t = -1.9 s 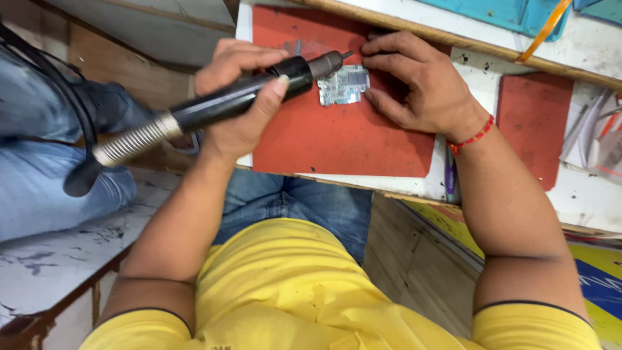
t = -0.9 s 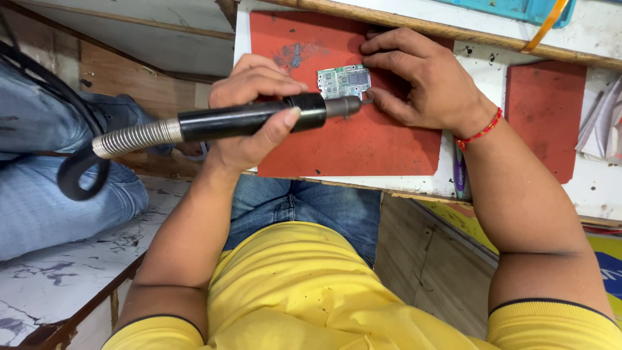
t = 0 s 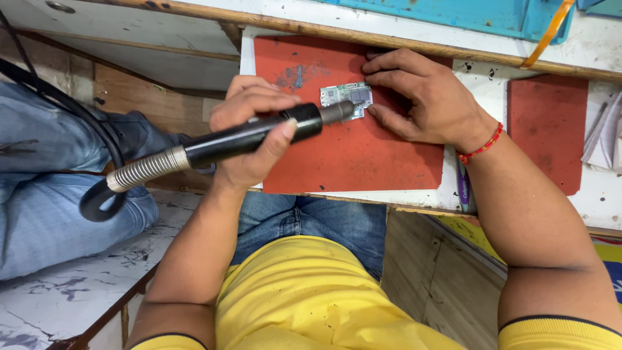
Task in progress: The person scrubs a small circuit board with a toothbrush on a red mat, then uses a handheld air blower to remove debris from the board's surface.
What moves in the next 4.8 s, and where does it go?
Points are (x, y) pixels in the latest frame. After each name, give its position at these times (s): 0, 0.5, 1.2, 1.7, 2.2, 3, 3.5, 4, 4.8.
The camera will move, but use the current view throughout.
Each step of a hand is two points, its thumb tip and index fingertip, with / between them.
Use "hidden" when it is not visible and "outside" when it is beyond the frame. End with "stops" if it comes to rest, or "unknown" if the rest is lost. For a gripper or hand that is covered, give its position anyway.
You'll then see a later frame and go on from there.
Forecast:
black hot air blower handpiece: (226, 144) (231, 147) (236, 150) (228, 140) (230, 141) (234, 146) stops
left hand: (294, 124)/(287, 102) (293, 119)/(284, 98) (302, 128)/(293, 103) (298, 124)/(292, 104) (300, 127)/(294, 105) (301, 131)/(296, 111) (305, 135)/(301, 115) stops

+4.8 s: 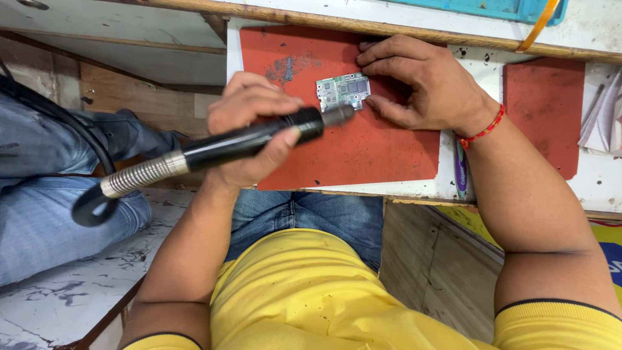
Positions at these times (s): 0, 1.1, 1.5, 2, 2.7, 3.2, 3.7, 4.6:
black hot air blower handpiece: (226, 147) (219, 135) (223, 140) (219, 135) (212, 136) (212, 137) (222, 136) (219, 131)
left hand: (296, 132)/(291, 109) (293, 120)/(284, 94) (291, 119)/(283, 94) (293, 120)/(284, 94) (288, 118)/(279, 94) (287, 125)/(282, 101) (291, 116)/(284, 95) (289, 112)/(282, 92)

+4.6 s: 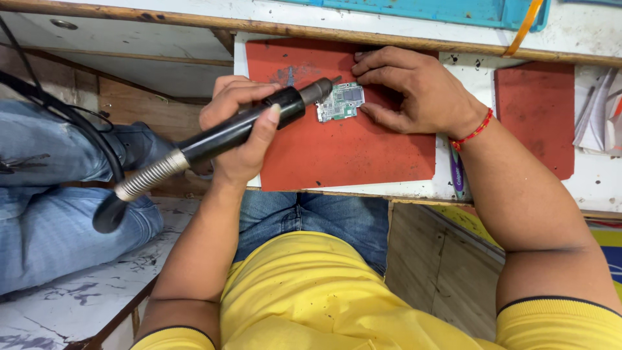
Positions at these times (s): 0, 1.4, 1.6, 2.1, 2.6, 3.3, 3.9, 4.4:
black hot air blower handpiece: (219, 138) (203, 148) (212, 148) (222, 148) (230, 154) (226, 157) (218, 143) (219, 147)
left hand: (284, 119)/(278, 100) (269, 127)/(265, 111) (272, 127)/(266, 111) (282, 125)/(276, 107) (290, 133)/(282, 111) (285, 135)/(279, 112) (284, 127)/(276, 104) (287, 133)/(282, 110)

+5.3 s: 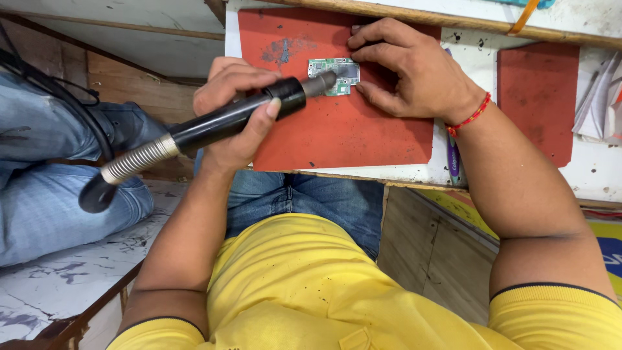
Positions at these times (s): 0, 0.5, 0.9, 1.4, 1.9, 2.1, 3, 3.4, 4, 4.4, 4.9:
black hot air blower handpiece: (212, 126) (219, 125) (225, 122) (223, 124) (227, 134) (227, 129) (205, 128) (198, 122) (214, 132) (208, 125) (209, 137)
small green circuit board: (334, 76) (335, 78) (338, 84) (335, 76) (335, 77) (335, 75) (346, 81) (344, 78) (346, 77) (344, 71) (345, 78)
left hand: (285, 114)/(278, 90) (288, 109)/(280, 83) (293, 107)/(283, 81) (289, 106)/(279, 80) (289, 112)/(282, 86) (287, 108)/(279, 83) (272, 109)/(265, 86) (267, 105)/(263, 86) (276, 108)/(268, 86) (274, 108)/(267, 88) (268, 108)/(261, 87)

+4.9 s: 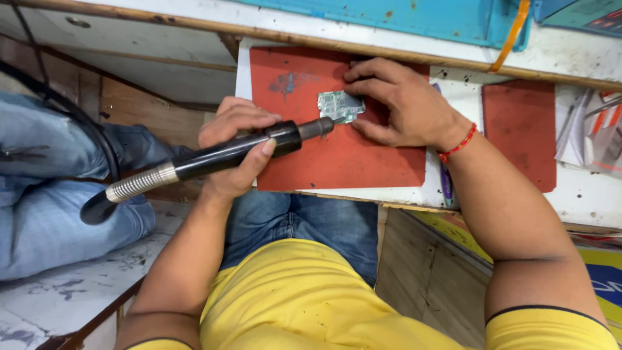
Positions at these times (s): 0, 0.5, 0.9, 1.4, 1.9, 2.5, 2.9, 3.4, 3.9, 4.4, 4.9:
black hot air blower handpiece: (214, 158) (216, 160) (212, 154) (208, 160) (202, 156) (214, 158) (218, 161) (232, 161) (254, 151) (259, 189) (98, 76)
small green circuit board: (341, 106) (341, 109) (341, 102) (340, 105) (339, 107) (337, 107) (334, 106) (335, 111) (346, 113) (350, 118) (353, 122)
left hand: (270, 133)/(263, 114) (271, 133)/(265, 112) (271, 134)/(264, 115) (271, 138)/(265, 118) (265, 135)/(259, 114) (279, 143)/(271, 120) (283, 145)/(276, 124) (282, 142)/(274, 122) (294, 133)/(289, 116) (317, 173)/(313, 146) (84, 88)/(95, 61)
right hand: (357, 124)/(348, 87) (362, 126)/(349, 92) (359, 121)/(350, 88) (364, 120)/(348, 86) (363, 121)/(346, 87) (362, 117)/(348, 87) (362, 117)/(349, 88) (361, 120)/(349, 95) (368, 127)/(359, 97) (330, 181)/(330, 132) (401, 151)/(464, 117)

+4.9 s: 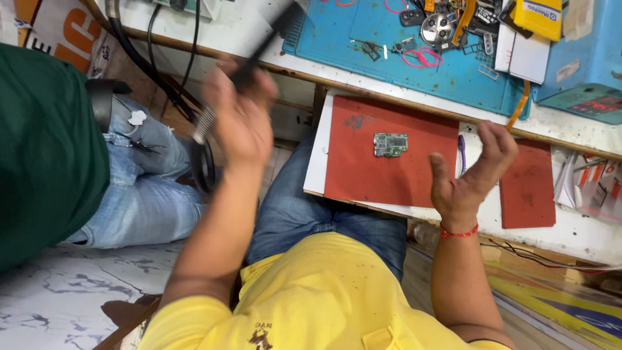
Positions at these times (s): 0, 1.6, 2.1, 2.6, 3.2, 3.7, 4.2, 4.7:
black hot air blower handpiece: (241, 74) (230, 25) stops
small green circuit board: (391, 145) (391, 145) (391, 145) (391, 145) (388, 125) (386, 129) (391, 125) (393, 124)
purple toothbrush: (463, 160) (463, 160) (463, 160) (463, 160) (449, 133) (413, 144) (400, 144) (403, 141)
left hand: (218, 83)/(227, 67) (280, 54)/(285, 63) (370, 140)/(362, 136) (373, 138)/(366, 126) (382, 143)/(377, 119) stops

